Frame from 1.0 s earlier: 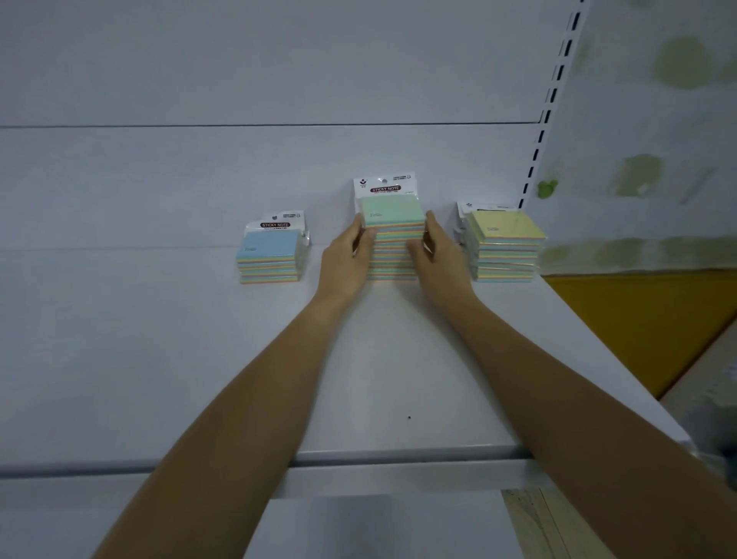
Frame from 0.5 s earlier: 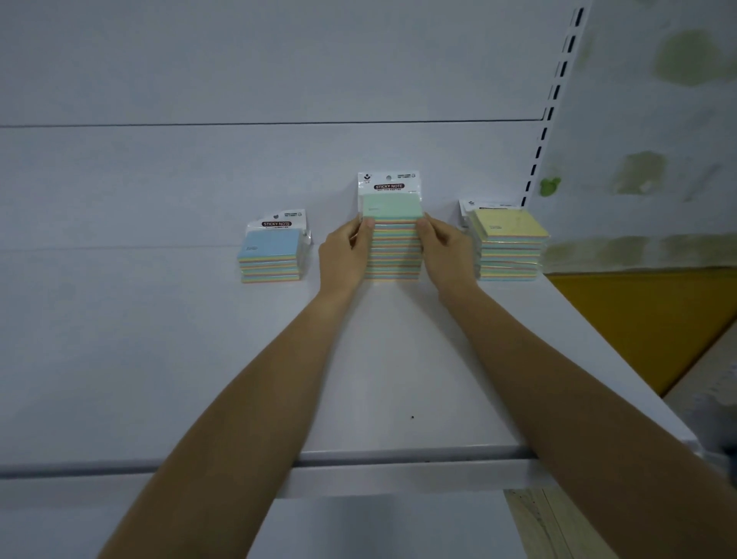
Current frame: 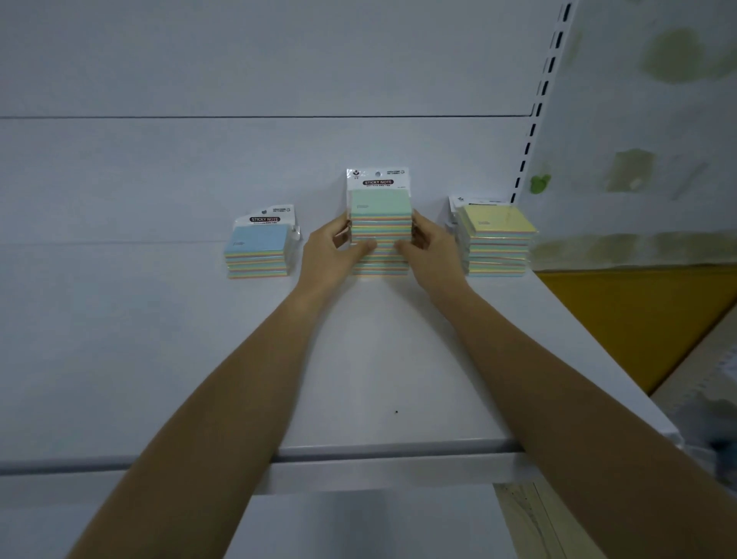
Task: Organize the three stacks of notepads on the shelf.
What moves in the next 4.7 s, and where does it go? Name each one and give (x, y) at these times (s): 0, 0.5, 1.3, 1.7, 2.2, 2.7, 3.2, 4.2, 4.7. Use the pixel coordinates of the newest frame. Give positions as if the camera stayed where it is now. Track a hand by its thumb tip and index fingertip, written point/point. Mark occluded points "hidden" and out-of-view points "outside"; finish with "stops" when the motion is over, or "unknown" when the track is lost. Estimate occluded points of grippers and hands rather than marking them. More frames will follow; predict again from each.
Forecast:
left hand: (376, 243)/(370, 215) (360, 214)/(328, 188) (480, 230)/(476, 226) (488, 257)/(480, 224) (485, 257)/(466, 235) (486, 256)/(471, 238) (485, 228)/(480, 223) (484, 271)/(472, 245) (491, 253)/(481, 247)
right hand: (398, 250)/(390, 216) (418, 217)/(437, 169) (520, 238)/(526, 215) (516, 251)/(521, 223) (523, 263)/(519, 222) (525, 254)/(517, 238) (533, 236)/(518, 231) (522, 266)/(518, 242) (521, 254)/(515, 240)

